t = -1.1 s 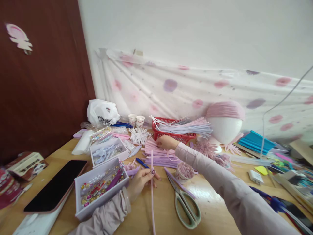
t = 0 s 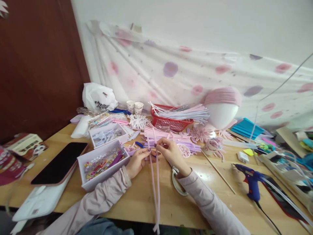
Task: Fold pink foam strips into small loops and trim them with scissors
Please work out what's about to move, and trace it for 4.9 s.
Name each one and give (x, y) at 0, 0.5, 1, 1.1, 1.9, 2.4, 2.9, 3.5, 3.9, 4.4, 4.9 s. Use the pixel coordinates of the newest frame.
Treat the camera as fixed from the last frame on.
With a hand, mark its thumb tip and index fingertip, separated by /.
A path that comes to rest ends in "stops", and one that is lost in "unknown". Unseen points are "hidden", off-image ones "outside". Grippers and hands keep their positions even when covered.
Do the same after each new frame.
pink foam strip: (153, 183) (153, 180) (163, 165) (163, 164) (154, 141) (151, 144) (189, 130) (186, 133) (157, 123) (145, 119) (143, 136)
pink foam strip: (158, 180) (155, 179) (164, 164) (165, 163) (156, 140) (153, 145) (191, 128) (187, 131) (158, 124) (146, 119) (144, 136)
left hand: (152, 152)/(155, 154) (150, 149)/(154, 150) (128, 118)/(134, 115) (128, 116)/(134, 114) (135, 115)/(140, 110) (142, 115)/(147, 113) (154, 138)/(155, 140) (164, 160)/(166, 165) (157, 150)/(157, 152) (152, 148)/(154, 150) (152, 149)/(151, 149)
right hand: (157, 146)/(158, 149) (158, 147)/(155, 153) (157, 151)/(157, 157) (159, 149)/(158, 155) (172, 168)/(171, 177) (170, 148)/(163, 148) (170, 142)/(165, 143) (168, 145)/(164, 143) (153, 158)/(156, 143) (151, 156)/(149, 161) (151, 160)/(148, 163)

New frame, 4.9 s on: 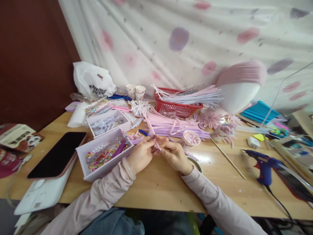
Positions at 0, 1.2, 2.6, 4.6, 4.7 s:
pink foam strip: (149, 124) (149, 115) (150, 118) (159, 130) (159, 129)
pink foam strip: (150, 124) (150, 114) (151, 118) (161, 130) (161, 129)
left hand: (159, 139)/(159, 139) (160, 139)/(161, 139) (159, 139)/(160, 139) (162, 151)/(166, 150) (163, 152)/(167, 150)

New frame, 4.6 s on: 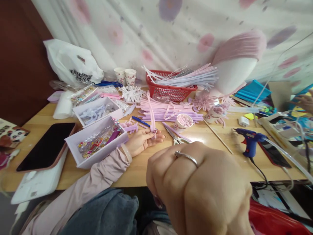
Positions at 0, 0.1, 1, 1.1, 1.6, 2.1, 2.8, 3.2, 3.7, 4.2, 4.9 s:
pink foam strip: (151, 114) (151, 113) (169, 123) (169, 124) (170, 125) (169, 126) (169, 126) (173, 125) (176, 124) (178, 123) (190, 111)
pink foam strip: (153, 114) (153, 113) (171, 124) (171, 125) (172, 126) (171, 127) (171, 127) (175, 127) (178, 125) (179, 124) (191, 112)
left hand: (156, 134)/(160, 133) (156, 135)/(160, 134) (167, 156)/(168, 152) (168, 155)/(168, 152) (169, 153)/(167, 155) (169, 154)/(166, 157) (166, 155)/(164, 156) (167, 149)/(164, 153) (165, 150)/(160, 153) (162, 148)/(160, 152) (158, 146)/(155, 150)

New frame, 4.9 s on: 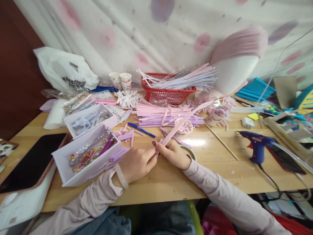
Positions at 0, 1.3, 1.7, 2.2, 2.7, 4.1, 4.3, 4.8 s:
pink foam strip: (188, 116) (171, 133) (167, 134) (168, 133) (181, 128) (167, 133) (171, 133) (184, 123)
pink foam strip: (189, 117) (173, 134) (169, 135) (170, 134) (182, 130) (168, 133) (173, 134) (186, 124)
left hand: (155, 155)/(152, 160) (160, 161)/(160, 167) (161, 170)/(156, 166) (161, 167)/(157, 165) (161, 162)/(162, 164) (162, 172)/(157, 170) (163, 168)/(161, 170) (161, 167)/(157, 167)
right hand: (154, 143)/(159, 153) (154, 146)/(161, 156) (152, 151)/(159, 160) (152, 151)/(158, 161) (152, 152)/(161, 160) (150, 150)/(158, 163) (153, 146)/(159, 160) (154, 146)/(160, 159)

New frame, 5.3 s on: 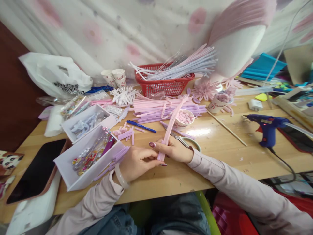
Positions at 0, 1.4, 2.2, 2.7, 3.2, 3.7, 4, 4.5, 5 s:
pink foam strip: (170, 125) (170, 123) (171, 120) (177, 119) (178, 115) (149, 111) (152, 115) (150, 100) (151, 113)
pink foam strip: (172, 126) (172, 124) (173, 121) (178, 119) (180, 115) (151, 111) (153, 116) (151, 100) (153, 113)
left hand: (162, 161)/(159, 161) (162, 162)/(158, 162) (167, 160)/(163, 167) (167, 161)/(167, 163) (170, 155)/(172, 158) (155, 138)/(156, 141) (159, 142)/(162, 144) (159, 142)/(163, 147) (160, 143)/(160, 149)
right hand: (151, 145)/(161, 157) (151, 145)/(158, 158) (153, 146)/(158, 162) (153, 145)/(161, 157) (154, 142)/(162, 153) (151, 149)/(165, 141) (151, 148)/(165, 143) (153, 151)/(161, 146) (155, 153)/(162, 149)

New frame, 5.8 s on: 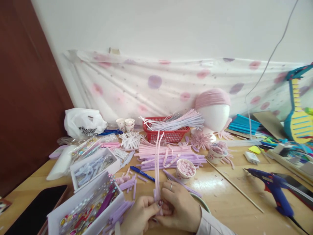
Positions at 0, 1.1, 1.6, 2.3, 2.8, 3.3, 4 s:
pink foam strip: (156, 163) (154, 162) (151, 164) (150, 169) (153, 177) (153, 177) (156, 176)
pink foam strip: (158, 163) (155, 162) (152, 164) (152, 168) (154, 177) (155, 178) (158, 177)
scissors with pale green handles: (190, 194) (190, 194) (178, 197) (190, 204) (185, 205) (173, 205) (176, 205)
left hand: (166, 200)/(167, 210) (163, 202)/(167, 206) (160, 201)/(162, 205) (160, 208)/(162, 213) (160, 211)/(164, 217) (161, 219)/(165, 223) (161, 217)/(164, 223)
right hand: (155, 216)/(166, 208) (159, 210)/(167, 208) (179, 195)/(181, 197) (198, 218)/(206, 213) (199, 224)/(193, 211) (185, 223)/(180, 212) (178, 217)/(182, 210)

